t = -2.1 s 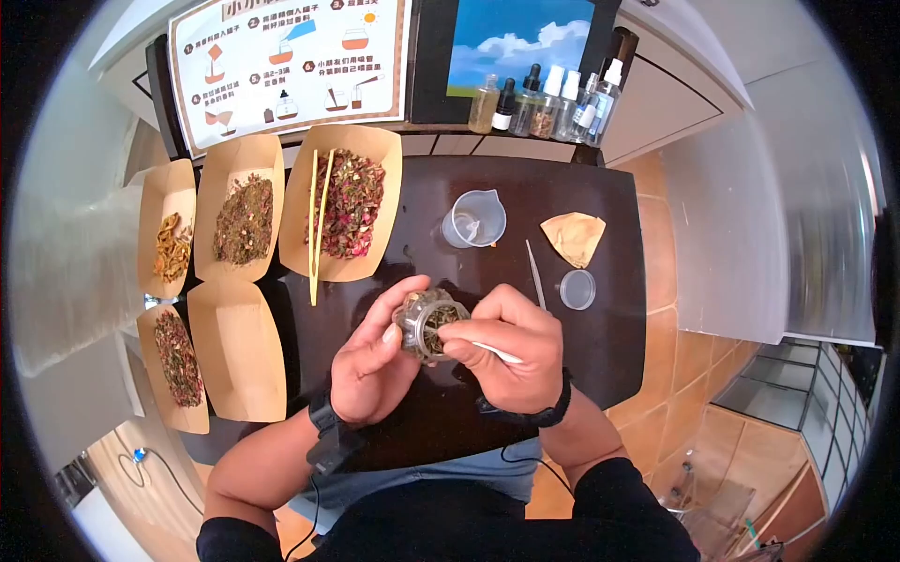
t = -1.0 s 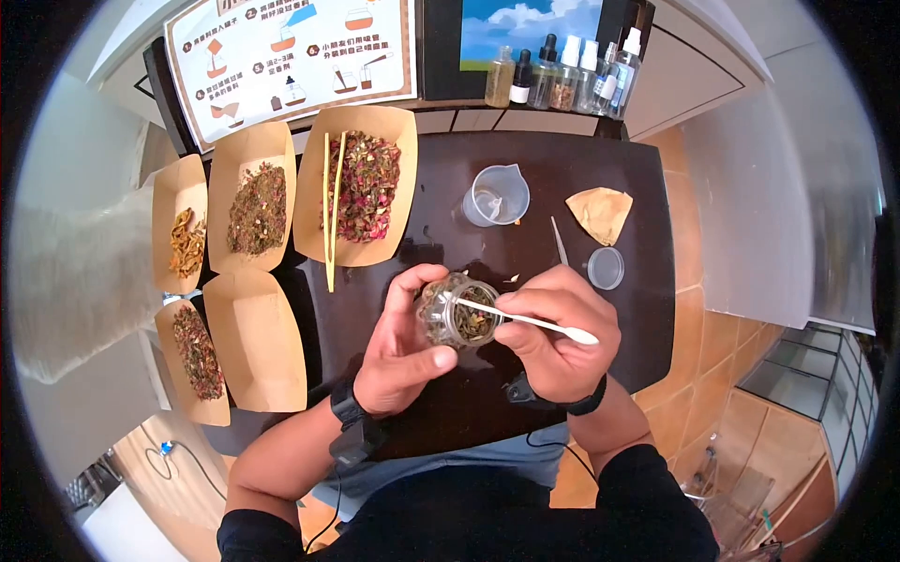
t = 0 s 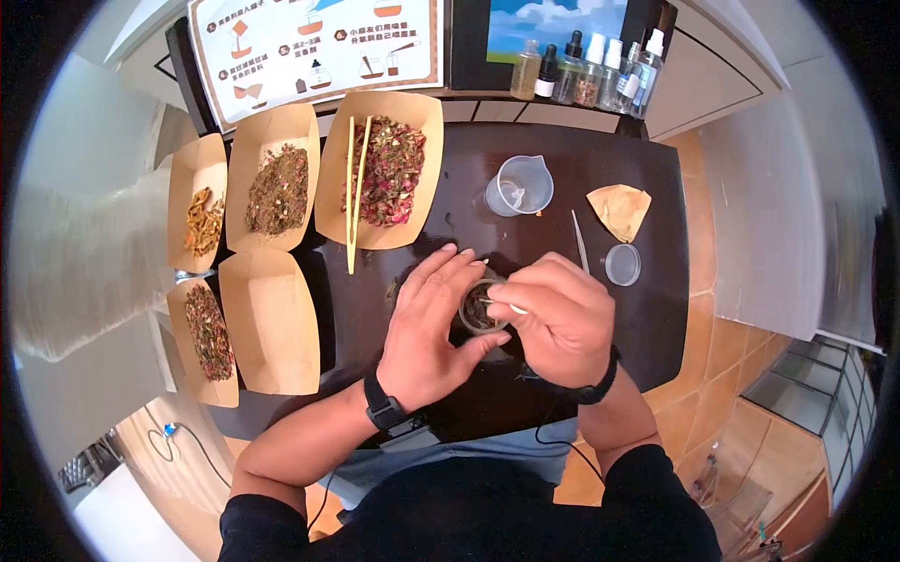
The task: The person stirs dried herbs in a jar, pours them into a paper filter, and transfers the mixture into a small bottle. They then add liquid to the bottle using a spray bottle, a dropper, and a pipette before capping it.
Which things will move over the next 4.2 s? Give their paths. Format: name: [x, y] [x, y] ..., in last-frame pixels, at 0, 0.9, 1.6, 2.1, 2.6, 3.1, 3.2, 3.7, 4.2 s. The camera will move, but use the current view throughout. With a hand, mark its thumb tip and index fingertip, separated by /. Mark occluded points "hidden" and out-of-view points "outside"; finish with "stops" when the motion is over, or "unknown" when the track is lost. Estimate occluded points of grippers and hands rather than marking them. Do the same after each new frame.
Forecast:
left hand: [495, 336]/[483, 267] [488, 334]/[466, 268] stops
right hand: [505, 306]/[501, 289] [519, 300]/[523, 288] [499, 309]/[486, 297] [514, 311]/[502, 292] [510, 313]/[498, 295] [503, 306]/[496, 292] [492, 303]/[488, 290] [505, 295]/[495, 282] [503, 300]/[500, 285]

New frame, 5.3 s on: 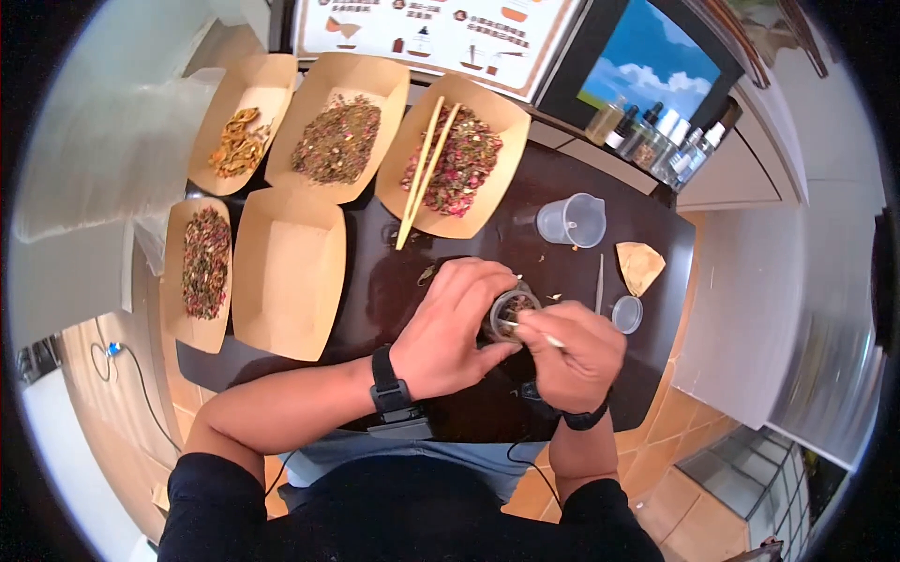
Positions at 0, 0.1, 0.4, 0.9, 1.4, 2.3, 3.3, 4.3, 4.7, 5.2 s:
small ribbed glass jar: [512, 312] [511, 314] [510, 315] [508, 317] [506, 317] [507, 317] [508, 319] [515, 355] [513, 348] [516, 343]
white plastic stirring spoon: [529, 330] [529, 328] [554, 329] [551, 319] [546, 321] [548, 321] [547, 312] [599, 353] [608, 342] [591, 341]
left hand: [506, 341]/[516, 282] [507, 341]/[515, 282] [507, 342]/[511, 281] [503, 345]/[507, 284] [504, 344]/[507, 283] [503, 346]/[506, 285] [507, 347]/[514, 287] [507, 378]/[514, 324] [521, 374]/[519, 321] [517, 369]/[518, 313]
right hand: [532, 319]/[541, 308] [525, 325]/[530, 314] [539, 324]/[548, 316] [531, 315]/[537, 304] [528, 314]/[536, 306] [523, 315]/[530, 304] [530, 312]/[538, 300] [590, 397]/[593, 384] [594, 388]/[610, 372] [579, 377]/[597, 357]

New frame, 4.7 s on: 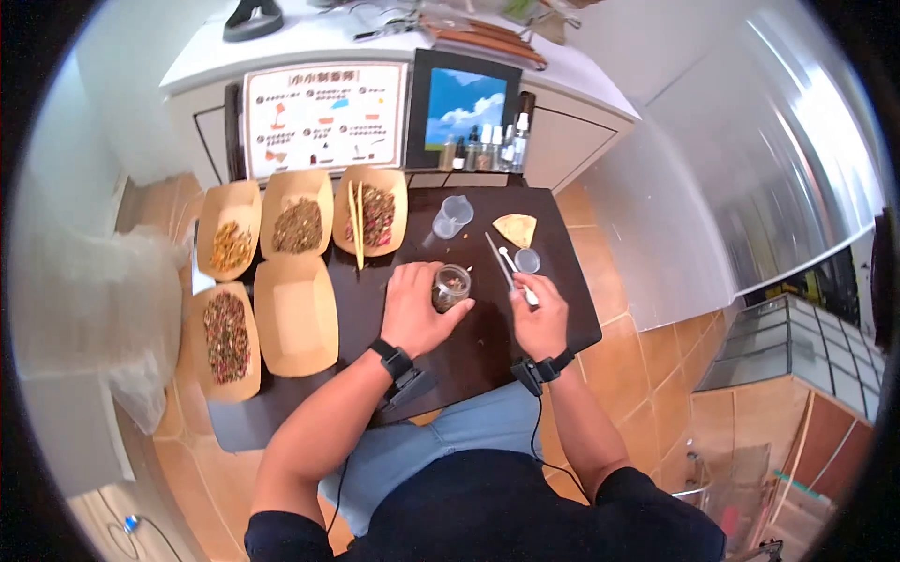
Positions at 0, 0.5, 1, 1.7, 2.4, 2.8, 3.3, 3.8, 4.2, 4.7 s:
small ribbed glass jar: [450, 287] [454, 285] [445, 288] [412, 292] hidden hidden hidden [416, 298] [434, 283] [435, 275]
clear plastic measuring beaker: [453, 216] [453, 216] [451, 216] [443, 239] [365, 257] [287, 319] [274, 303] [499, 218] [470, 266] [471, 266]
left hand: [465, 303]/[443, 268] [462, 304]/[442, 267] [456, 306]/[436, 265] [431, 283]/[398, 239] [418, 274]/[382, 238] [420, 306]/[402, 268] [429, 314]/[415, 271] [462, 310]/[434, 269] [448, 304]/[431, 265] [445, 296]/[424, 256]
right hand: [518, 293]/[520, 278] [503, 290]/[505, 272] [456, 222]/[456, 205] [456, 260]/[456, 246] [379, 264]/[357, 221] [313, 322]/[269, 305] [309, 300]/[262, 283] [494, 226]/[523, 185] [469, 289]/[476, 245] [528, 224]/[523, 207]

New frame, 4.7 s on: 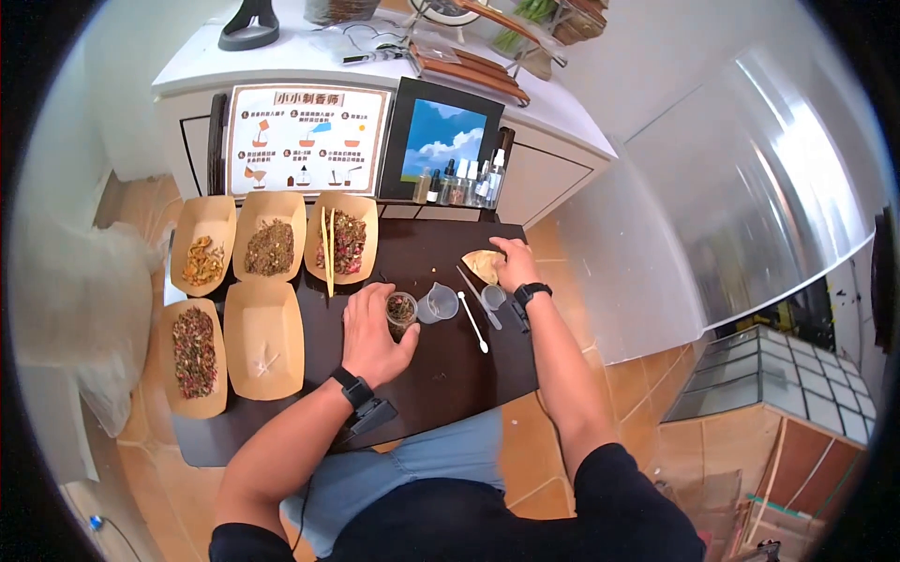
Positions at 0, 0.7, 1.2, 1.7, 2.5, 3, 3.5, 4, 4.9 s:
brown paper cone filter: [482, 264] [487, 259] [492, 257] [408, 313] [414, 322] [419, 333] [417, 340] [410, 341] [447, 343]
left hand: [410, 329]/[392, 289] [408, 316]/[393, 288] [417, 325]/[395, 287] [416, 333]/[374, 274] [417, 343]/[410, 300] [413, 345]/[411, 300] [417, 348]/[415, 309] [419, 346]/[412, 306] [425, 348]/[430, 317]
right hand: [497, 261]/[493, 243] [505, 252]/[502, 249] [508, 265]/[514, 260] [421, 339]/[416, 333] [405, 342]/[400, 331] [406, 350]/[402, 334] [397, 361]/[396, 343] [398, 373]/[406, 350] [465, 325]/[462, 309]

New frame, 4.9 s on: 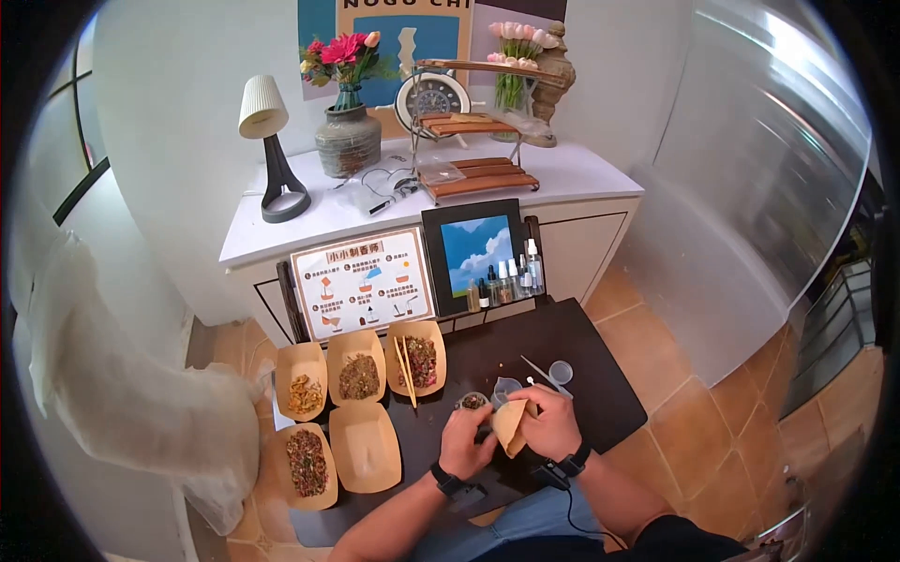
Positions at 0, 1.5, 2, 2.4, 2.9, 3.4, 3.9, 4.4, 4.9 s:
brown paper cone filter: [510, 424] [509, 418] [513, 419] [515, 421] [507, 421] [533, 400] [513, 374] [509, 385] [509, 385]
left hand: [495, 432]/[491, 408] [495, 435]/[496, 398] [496, 429]/[501, 406] [502, 431]/[505, 409] [506, 432]/[506, 407] [501, 438]/[497, 412] [483, 433]/[481, 423] [484, 431]/[483, 420] [485, 427]/[484, 415]
right hand: [519, 408]/[513, 396] [514, 406]/[500, 404] [512, 421]/[505, 412] [537, 414]/[545, 391] [516, 426]/[516, 408] [546, 392]/[528, 393] [518, 390]/[521, 380] [511, 414]/[506, 390] [512, 416]/[509, 394]

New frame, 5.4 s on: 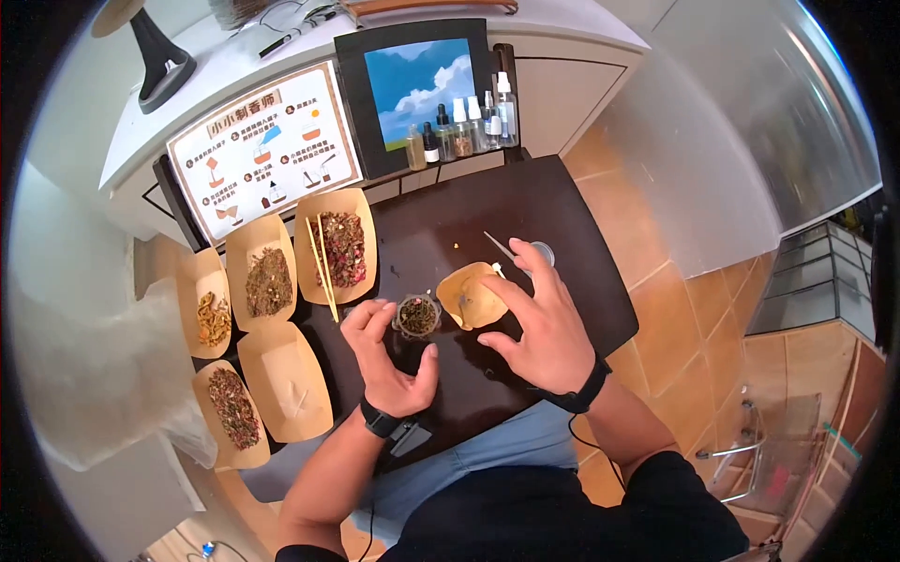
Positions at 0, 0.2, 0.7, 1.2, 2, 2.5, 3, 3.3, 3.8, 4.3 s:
small ribbed glass jar: [416, 318] [416, 320] [418, 316] [413, 305] [406, 310] [400, 312] [454, 327] [514, 322] [522, 305] [491, 315]
clear plastic measuring beaker: [460, 301] [462, 302] [466, 304] [452, 342] [447, 327] stops
brown paper cone filter: [471, 295] [471, 295] [476, 295] [479, 332] [471, 322] stops
left hand: [425, 349]/[387, 306] [432, 342]/[400, 294] [431, 332]/[395, 285] [414, 332]/[373, 294] [416, 327]/[379, 289] [414, 329]/[368, 296] [476, 387]/[370, 307] [513, 396]/[440, 295] [468, 376]/[408, 310] [461, 359]/[407, 292]
right hand: [495, 338]/[493, 280] [504, 325]/[517, 256] [468, 315]/[487, 248] [455, 364]/[473, 285] [476, 369]/[457, 324] [484, 372]/[470, 307] [502, 365]/[505, 269] [550, 325]/[490, 294] [519, 334]/[524, 270] [472, 350]/[483, 289]

